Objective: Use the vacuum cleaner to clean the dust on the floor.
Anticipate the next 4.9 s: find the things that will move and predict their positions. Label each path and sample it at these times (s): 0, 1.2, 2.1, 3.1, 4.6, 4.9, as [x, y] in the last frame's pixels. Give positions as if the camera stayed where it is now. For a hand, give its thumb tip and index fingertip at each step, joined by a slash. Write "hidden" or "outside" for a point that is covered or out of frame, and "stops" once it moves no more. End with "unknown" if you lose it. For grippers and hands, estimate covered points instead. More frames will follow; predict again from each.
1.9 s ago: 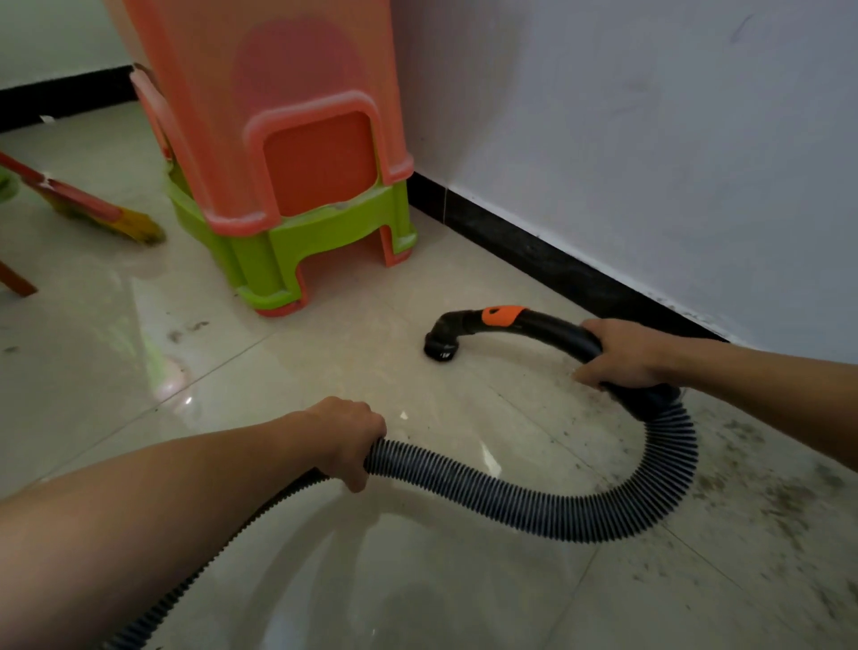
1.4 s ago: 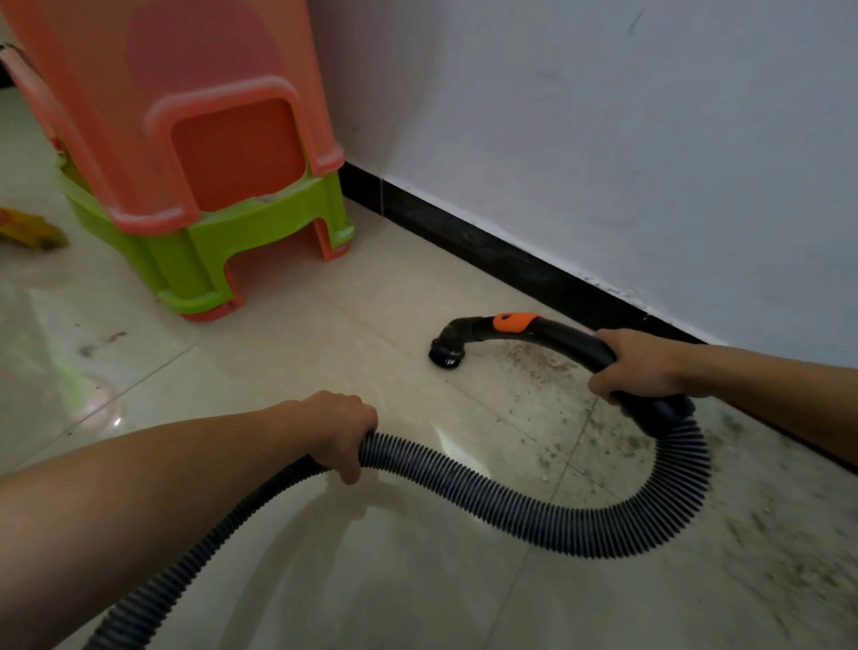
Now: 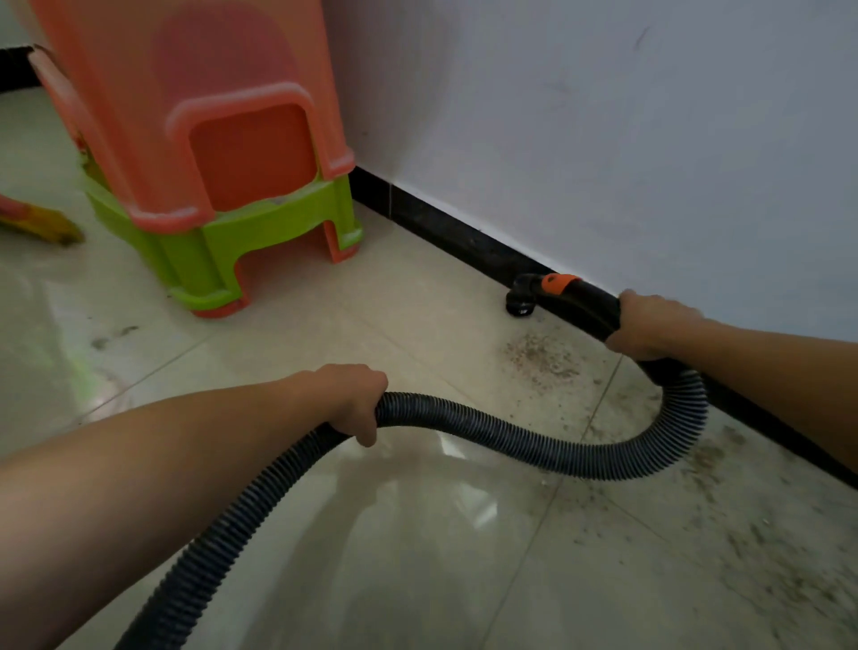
black vacuum hose with orange-trimmed handle and brush nozzle: [597, 306] [723, 411] [644, 361] [669, 417] [778, 411] [783, 440]
left hand: [369, 439]/[372, 407] [424, 457]/[441, 435] [372, 443]/[390, 421] [367, 502]/[389, 474] [444, 464]/[461, 439] [473, 449]/[491, 435]
right hand: [607, 339]/[625, 310] [718, 465]/[727, 445] [644, 414]/[647, 393] [692, 475]/[677, 440] [765, 462]/[791, 443] [782, 507]/[785, 478]

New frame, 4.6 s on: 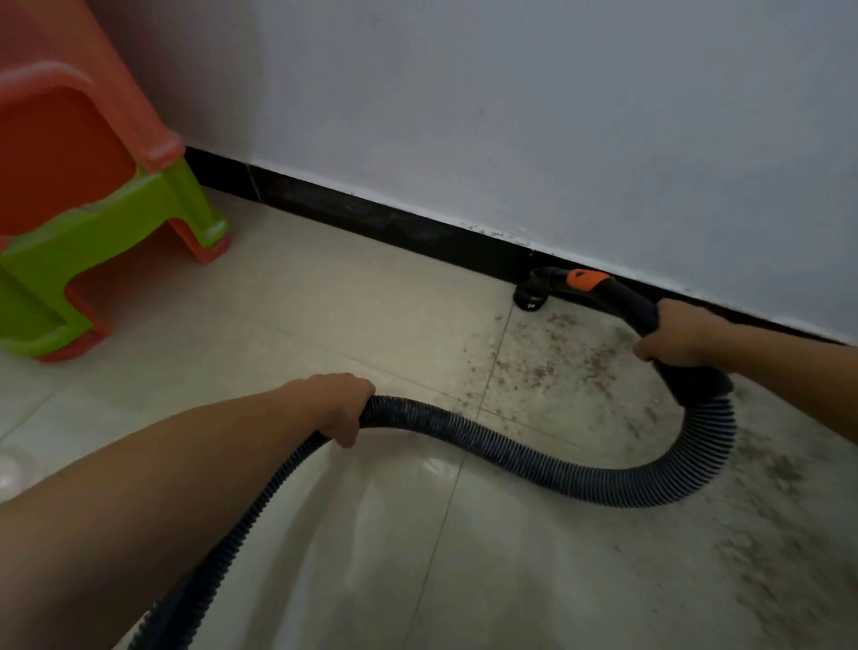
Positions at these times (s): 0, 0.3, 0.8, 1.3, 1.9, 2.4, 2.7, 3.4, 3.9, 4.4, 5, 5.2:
black vacuum hose with orange-trimmed handle and brush nozzle: [630, 304] [639, 329] [652, 328] [718, 367] [644, 319] [648, 338] [681, 412] [627, 404] [680, 455] [588, 426] [704, 341] [738, 343]
left hand: [348, 441]/[362, 411] [376, 417]/[393, 398] [372, 450]/[393, 425] [382, 464]/[404, 440] [350, 449]/[371, 424] [342, 469]/[367, 440] [374, 504]/[399, 463] [313, 523]/[339, 488] [350, 563]/[367, 521] [302, 554]/[317, 509] [402, 495]/[407, 463] [384, 497]/[391, 463]
right hand: [634, 353]/[653, 329] [652, 388]/[651, 362] [662, 379]/[666, 360] [721, 419]/[720, 404] [638, 369]/[650, 351] [664, 389]/[662, 374] [703, 465]/[697, 443] [648, 457]/[638, 433] [716, 506]/[690, 472] [616, 469]/[609, 441] [705, 374]/[724, 356] [739, 382]/[760, 369]

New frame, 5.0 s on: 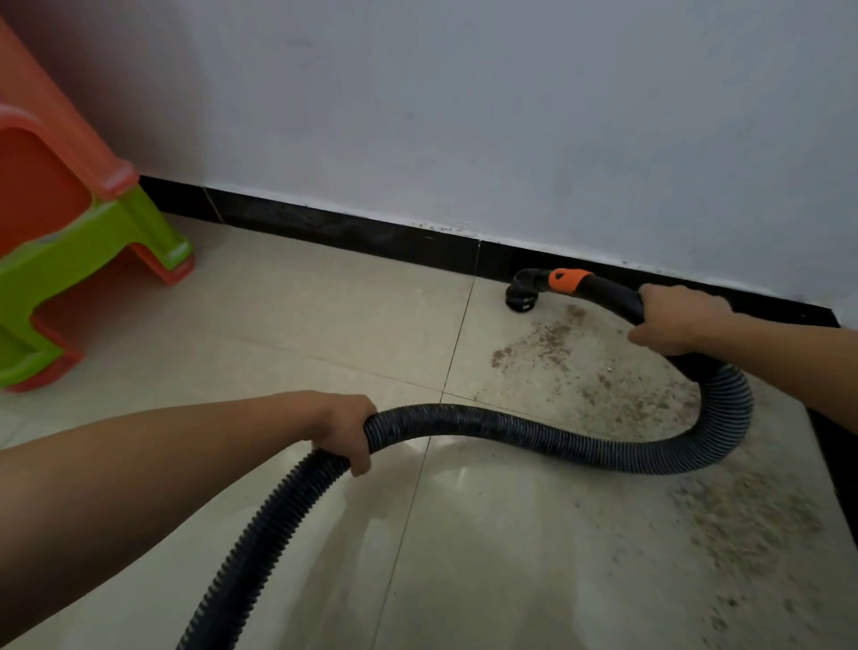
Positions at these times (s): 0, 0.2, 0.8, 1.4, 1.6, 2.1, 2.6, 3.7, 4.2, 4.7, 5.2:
black vacuum hose with orange-trimmed handle and brush nozzle: [617, 298] [646, 296] [689, 343] [697, 428] [681, 439] [659, 402] [658, 363] [737, 324] [757, 360] [806, 401] [790, 426]
left hand: [361, 470]/[365, 442] [344, 474]/[352, 445] [343, 454]/[363, 424] [364, 491]/[394, 463] [358, 500]/[391, 470] [350, 492]/[379, 456] [345, 461]/[369, 431] [406, 441]/[424, 411] [397, 452]/[420, 430] [419, 467]/[445, 446] [410, 466]/[441, 449]
right hand: [631, 331]/[646, 313] [663, 335]/[681, 321] [720, 394]/[717, 386] [727, 486]/[721, 461] [712, 496]/[707, 468] [679, 452]/[681, 428] [667, 417]/[672, 400] [748, 372]/[775, 365] [777, 420]/[785, 413] [836, 469]/[835, 450] [810, 498]/[816, 481]

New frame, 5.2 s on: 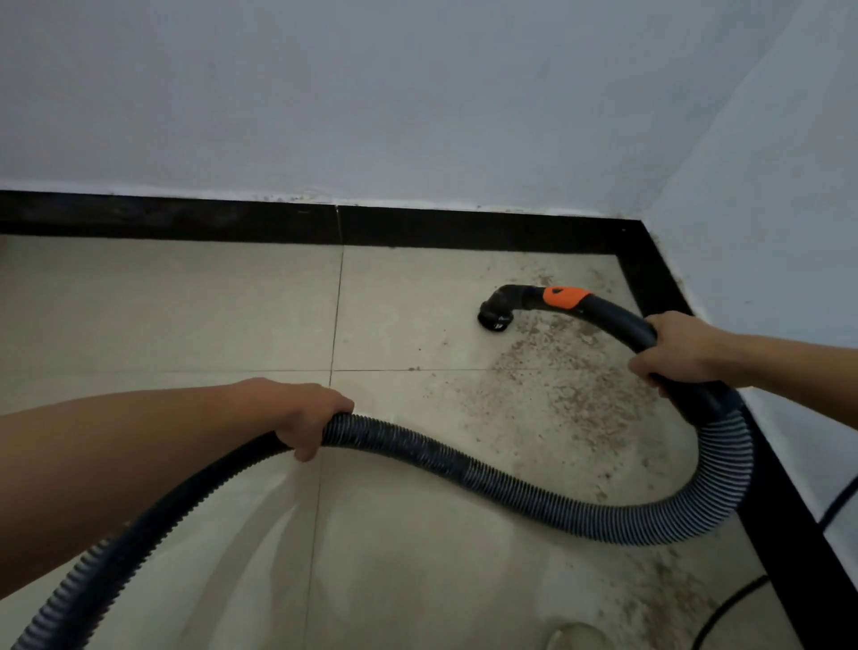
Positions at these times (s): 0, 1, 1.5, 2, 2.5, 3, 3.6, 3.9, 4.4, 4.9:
black vacuum hose with orange-trimmed handle and brush nozzle: [617, 320] [556, 313] [597, 396] [574, 363] [601, 323] [557, 311] [566, 252] [603, 271] [662, 326] [671, 389]
left hand: [303, 455]/[335, 428] [266, 480]/[304, 449] [306, 533]/[346, 494] [284, 535]/[327, 485] [304, 508]/[337, 461] [307, 468]/[332, 435] [329, 470]/[352, 440] [304, 479]/[331, 454] [339, 487]/[370, 461] [349, 515]/[384, 492]
right hand: [640, 374]/[643, 360] [589, 361]/[584, 345] [640, 435]/[616, 412] [608, 401]/[594, 376] [625, 368]/[629, 346] [585, 347]/[592, 323] [597, 282]/[611, 260] [633, 319]/[639, 305] [703, 379]/[697, 365] [741, 441]/[710, 420]

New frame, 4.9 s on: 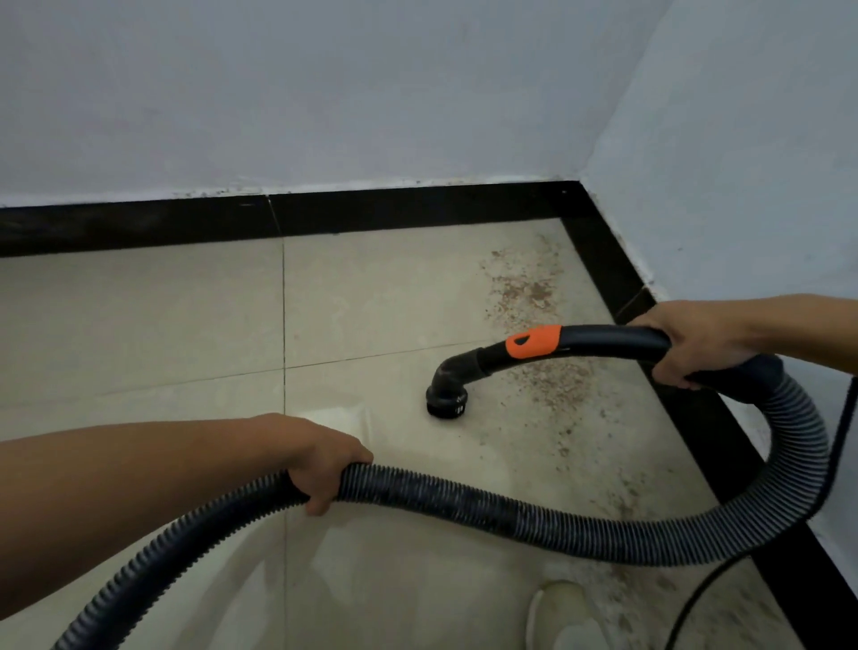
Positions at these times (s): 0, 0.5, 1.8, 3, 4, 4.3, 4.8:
black vacuum hose with orange-trimmed handle and brush nozzle: [611, 340] [597, 312] [499, 236] [421, 111] [463, 289] [426, 331] [452, 308]
left hand: [314, 511]/[350, 482] [304, 509]/[338, 472] [286, 461]/[276, 476] [395, 27]/[368, 83] [497, 196]/[495, 197] [465, 257]/[461, 256] [474, 232]/[454, 267]
right hand: [678, 381]/[651, 366] [643, 361]/[634, 345] [514, 275]/[533, 249] [599, 244]/[682, 253] [521, 475]/[535, 453] [447, 495]/[455, 467] [435, 329]/[457, 331]

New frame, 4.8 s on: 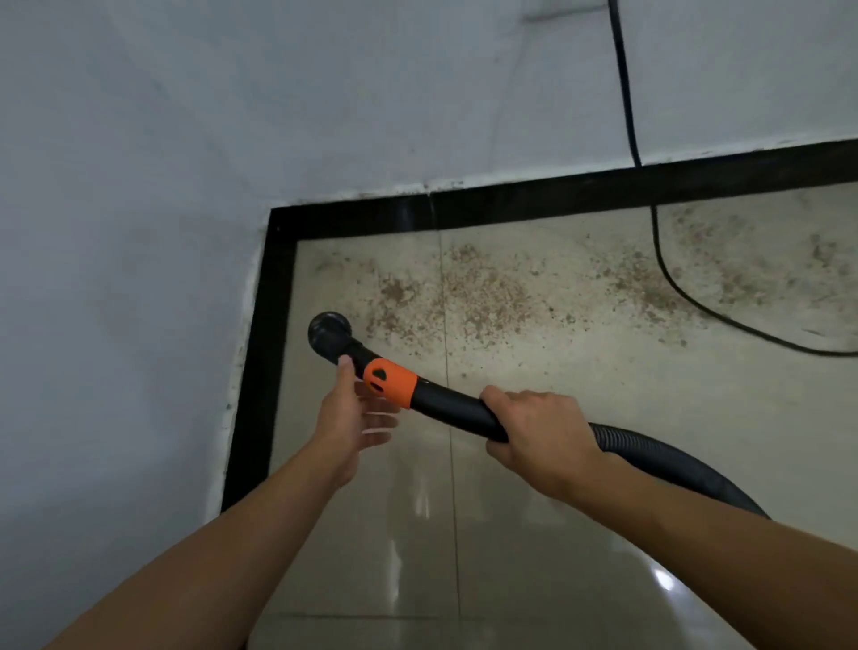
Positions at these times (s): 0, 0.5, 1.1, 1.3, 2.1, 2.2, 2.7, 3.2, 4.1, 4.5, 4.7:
black vacuum hose with orange-trimmed handle and brush nozzle: [456, 409] [412, 381] [370, 314] [375, 299] [464, 301] [461, 298] [428, 286] [387, 280] [400, 309] [446, 314] [472, 349]
left hand: [348, 358]/[381, 389] [335, 448]/[324, 426] [334, 463]/[327, 440] stops
right hand: [481, 434]/[486, 409] [432, 406]/[435, 383] [393, 335]/[396, 315] [397, 318]/[398, 299] [464, 336]/[469, 329] [461, 332]/[466, 324] [430, 323]/[437, 313] [395, 314]/[402, 304] [407, 347]/[414, 333] [459, 350]/[457, 335] [491, 387]/[481, 366]

